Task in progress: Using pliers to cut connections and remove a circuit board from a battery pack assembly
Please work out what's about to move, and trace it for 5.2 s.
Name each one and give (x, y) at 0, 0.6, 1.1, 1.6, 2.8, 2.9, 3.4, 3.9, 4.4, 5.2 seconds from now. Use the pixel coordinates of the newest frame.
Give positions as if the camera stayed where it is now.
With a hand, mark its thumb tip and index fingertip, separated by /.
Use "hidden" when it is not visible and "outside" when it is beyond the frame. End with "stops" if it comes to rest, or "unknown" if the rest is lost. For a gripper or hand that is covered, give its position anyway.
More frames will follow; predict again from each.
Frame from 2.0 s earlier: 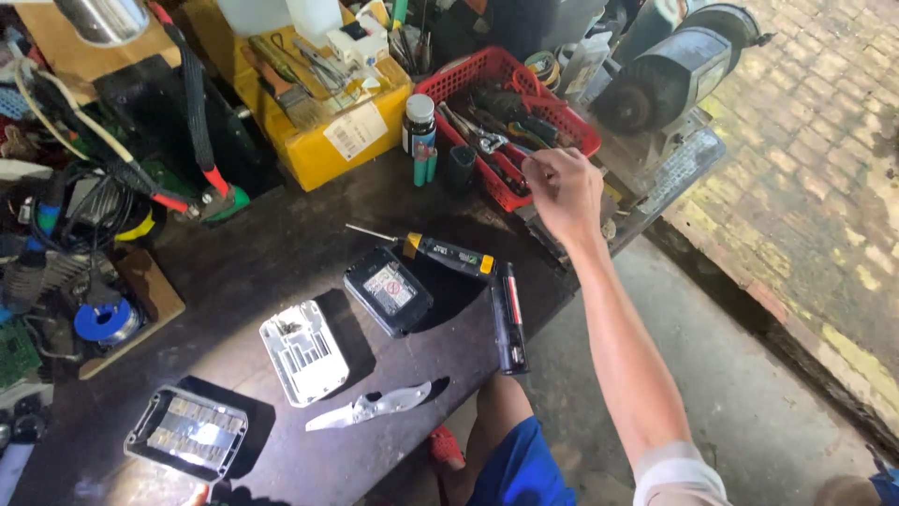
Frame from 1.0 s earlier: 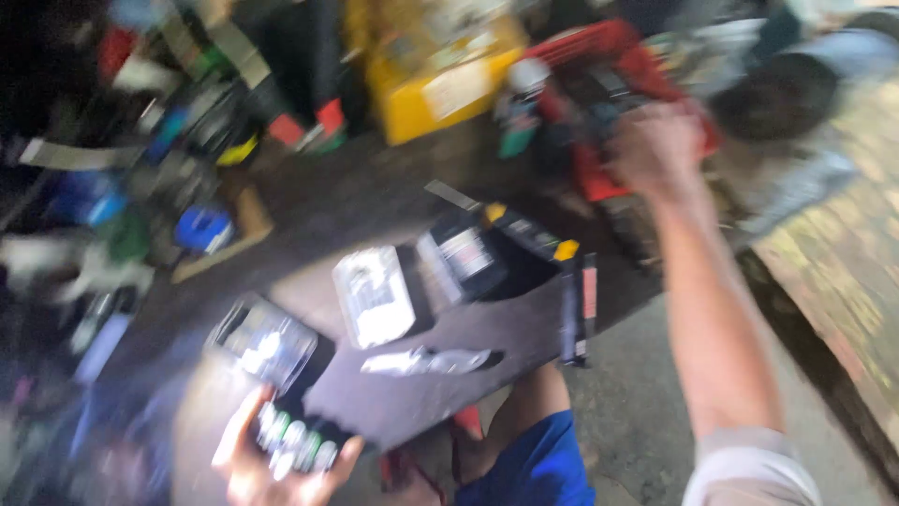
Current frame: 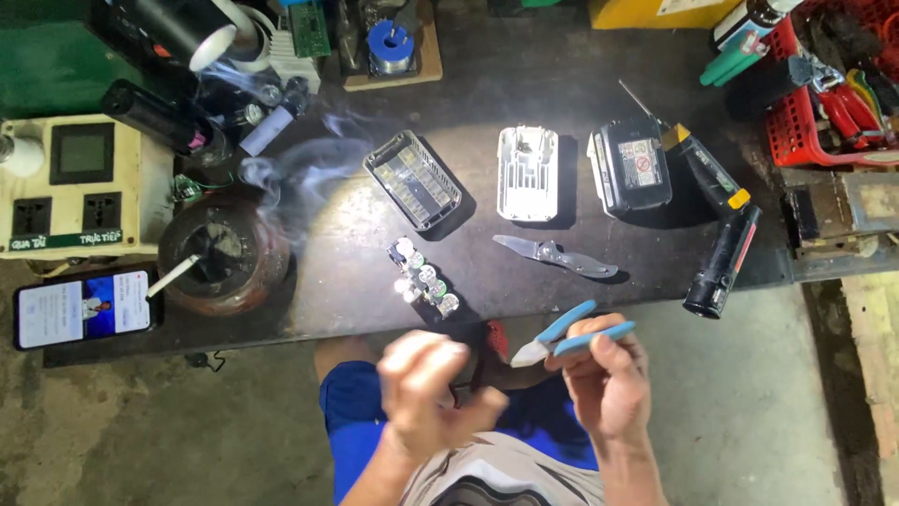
blue-handled cutting pliers: (565, 337) (581, 402) (678, 416) (581, 407) (521, 392) (517, 387) (581, 388) (574, 354) (564, 369) (499, 333)
battery cell pack with circuit board: (424, 280) (424, 280) (424, 280) (424, 280) (426, 281) (427, 278) (431, 279) (431, 278) (413, 295) (417, 304)
small grey pliers tip cap: (528, 354) hidden hidden hidden (591, 238) stops
left hand: (507, 398)/(460, 343) (571, 403)/(564, 395) (652, 359)/(651, 349) (643, 255)/(631, 234) (461, 299)/(384, 239) (462, 296)/(386, 238) (469, 294)/(391, 234) (466, 294)/(391, 233) (456, 309)/(373, 257) (459, 306)/(379, 286)
right hand: (593, 341)/(581, 338) (550, 438)/(620, 366) (648, 404)/(661, 387) (568, 412)/(580, 381) (535, 388)/(505, 375) (546, 385)/(516, 368) (578, 410)/(566, 387) (570, 352)/(559, 332) (537, 378)/(544, 341) (495, 331)/(497, 300)

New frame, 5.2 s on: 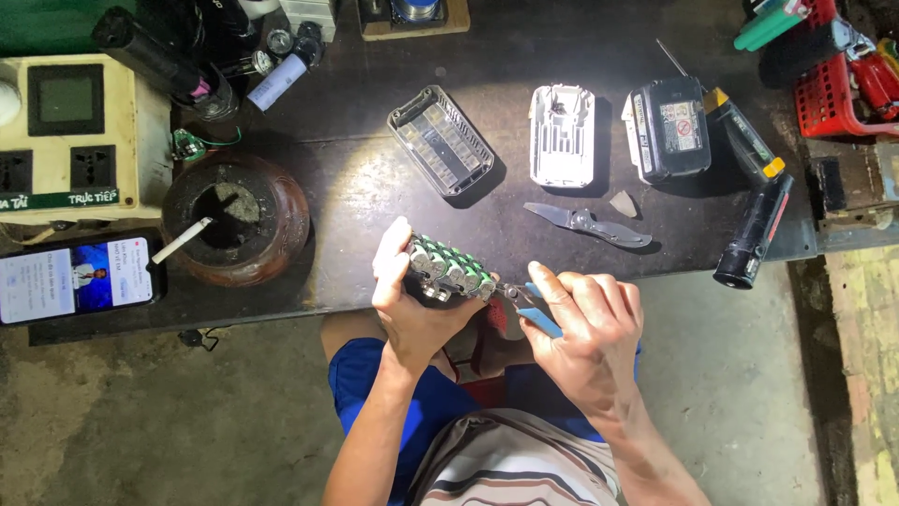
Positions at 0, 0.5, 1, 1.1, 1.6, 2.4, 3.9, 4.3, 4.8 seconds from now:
blue-handled cutting pliers: (531, 304) (528, 305) (525, 295) (524, 292) (525, 275) (529, 276) (537, 270) stops
battery cell pack with circuit board: (447, 274) (448, 273) (449, 264) (448, 259) (455, 244) (462, 246) stops
left hand: (489, 276)/(408, 254) (488, 269)/(410, 254) (498, 264)/(409, 234) (498, 261)/(406, 224) (505, 247)/(412, 197) (501, 245)/(418, 197) (503, 243)/(420, 200) (500, 237)/(416, 200) (495, 238)/(418, 198)
right hand: (526, 302)/(533, 269) (521, 297)/(529, 277) (518, 291)/(530, 273) (517, 291)/(528, 267) (522, 291)/(532, 248) (536, 290)/(536, 251) (530, 289)/(551, 266) (538, 293)/(541, 236) (533, 288)/(554, 261)

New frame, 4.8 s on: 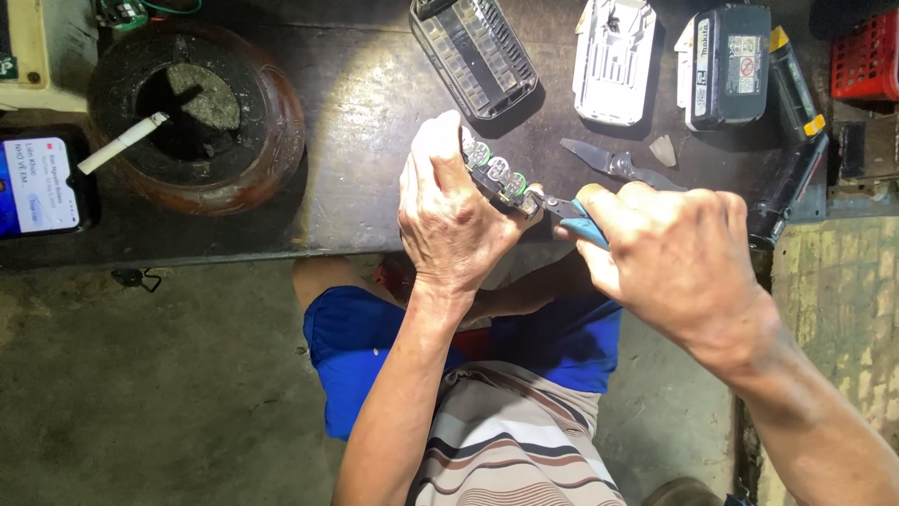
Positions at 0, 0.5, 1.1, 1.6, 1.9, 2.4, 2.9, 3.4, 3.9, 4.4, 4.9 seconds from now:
blue-handled cutting pliers: (573, 216) (744, 229) (609, 218) (605, 203) (618, 195) (627, 194) (653, 221) (668, 218) (642, 209) (648, 203) (639, 202)
battery cell pack with circuit board: (497, 176) (503, 166) (489, 186) (491, 182) (492, 184) (492, 183) (493, 185) (501, 189) stops
left hand: (538, 175)/(448, 116) (529, 171)/(456, 107) (538, 207)/(455, 113) (537, 207)/(461, 103) (538, 207)/(461, 102) (541, 205)/(461, 105) (535, 219)/(470, 104) (534, 241)/(506, 104) (549, 254)/(539, 157) stops
right hand: (568, 238)/(596, 207) (651, 253)/(657, 235) (583, 235)/(589, 198) (578, 219)/(591, 182) (582, 218)/(582, 175) (590, 218)/(622, 167) (589, 228)/(631, 195) (601, 230)/(614, 196) (592, 224)/(586, 194) (610, 211)/(585, 197) (616, 207)/(582, 203)

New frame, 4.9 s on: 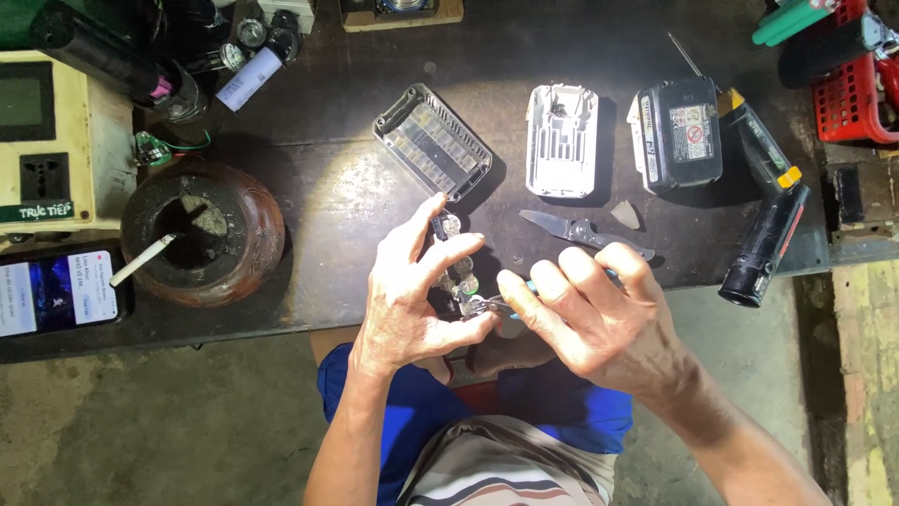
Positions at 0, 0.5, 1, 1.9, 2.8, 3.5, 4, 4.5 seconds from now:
blue-handled cutting pliers: (510, 302) (595, 264) (643, 211) (630, 203) stops
folding knife: (583, 233) (583, 233) (583, 233) (563, 219) (538, 306) (526, 307) (523, 301) (521, 297)
left hand: (498, 318)/(480, 241) (491, 315)/(467, 244) (489, 313)/(467, 242) (487, 324)/(475, 237) (483, 327)/(473, 242) stops
right hand: (537, 288)/(508, 285) (581, 260)/(598, 229) (601, 214)/(656, 183) (560, 226)/(569, 207) (535, 320)/(516, 313) (512, 326)/(503, 313) (510, 321)/(503, 309) (506, 316)/(496, 308)

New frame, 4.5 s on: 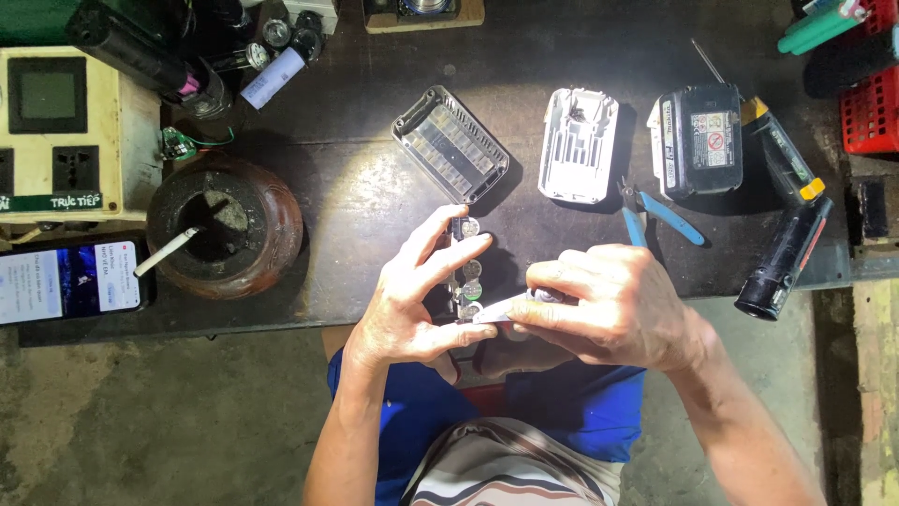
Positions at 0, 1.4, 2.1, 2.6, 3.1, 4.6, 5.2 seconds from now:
blue-handled cutting pliers: (643, 211) (643, 211) (643, 211) (659, 218) (646, 208) (527, 332) (524, 332)
folding knife: (534, 301) (525, 289) (617, 263) (590, 249) stops
right hand: (518, 320)/(509, 311) (515, 304)/(506, 306) (599, 267)/(603, 252) (619, 247)/(644, 233) (630, 239)/(671, 207) (523, 346)/(516, 302) (524, 349)/(513, 298)

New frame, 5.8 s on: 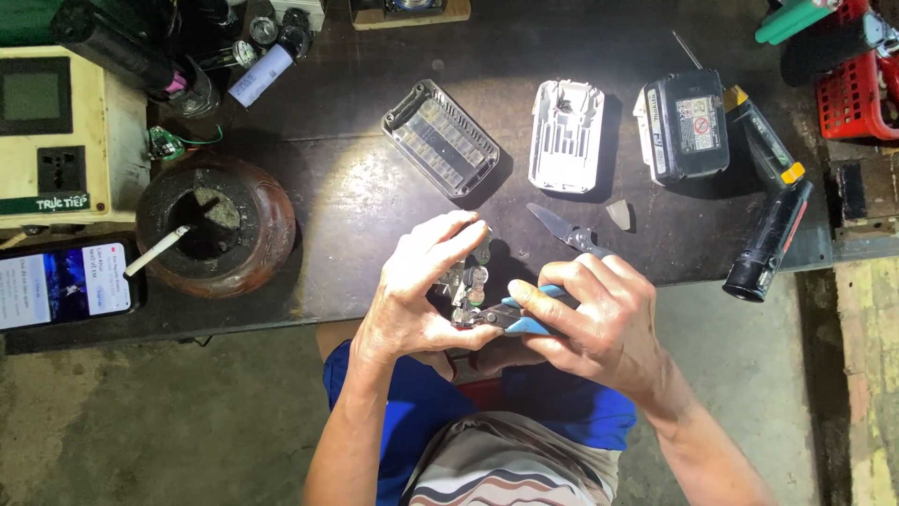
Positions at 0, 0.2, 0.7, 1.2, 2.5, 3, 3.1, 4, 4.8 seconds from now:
left hand: (502, 328)/(484, 227) (504, 330)/(486, 227) (503, 333)/(487, 231) (504, 333)/(488, 231) (503, 334)/(476, 224) (499, 336)/(478, 227) (498, 336)/(478, 228) (507, 324)/(466, 234) (501, 324)/(469, 228)
right hand: (515, 333)/(507, 286) (513, 331)/(508, 289) (514, 332)/(505, 289) (521, 332)/(514, 292) (520, 322)/(514, 284) (519, 323)/(510, 285) (516, 320)/(510, 282) (537, 334)/(533, 308) (534, 335)/(533, 322)

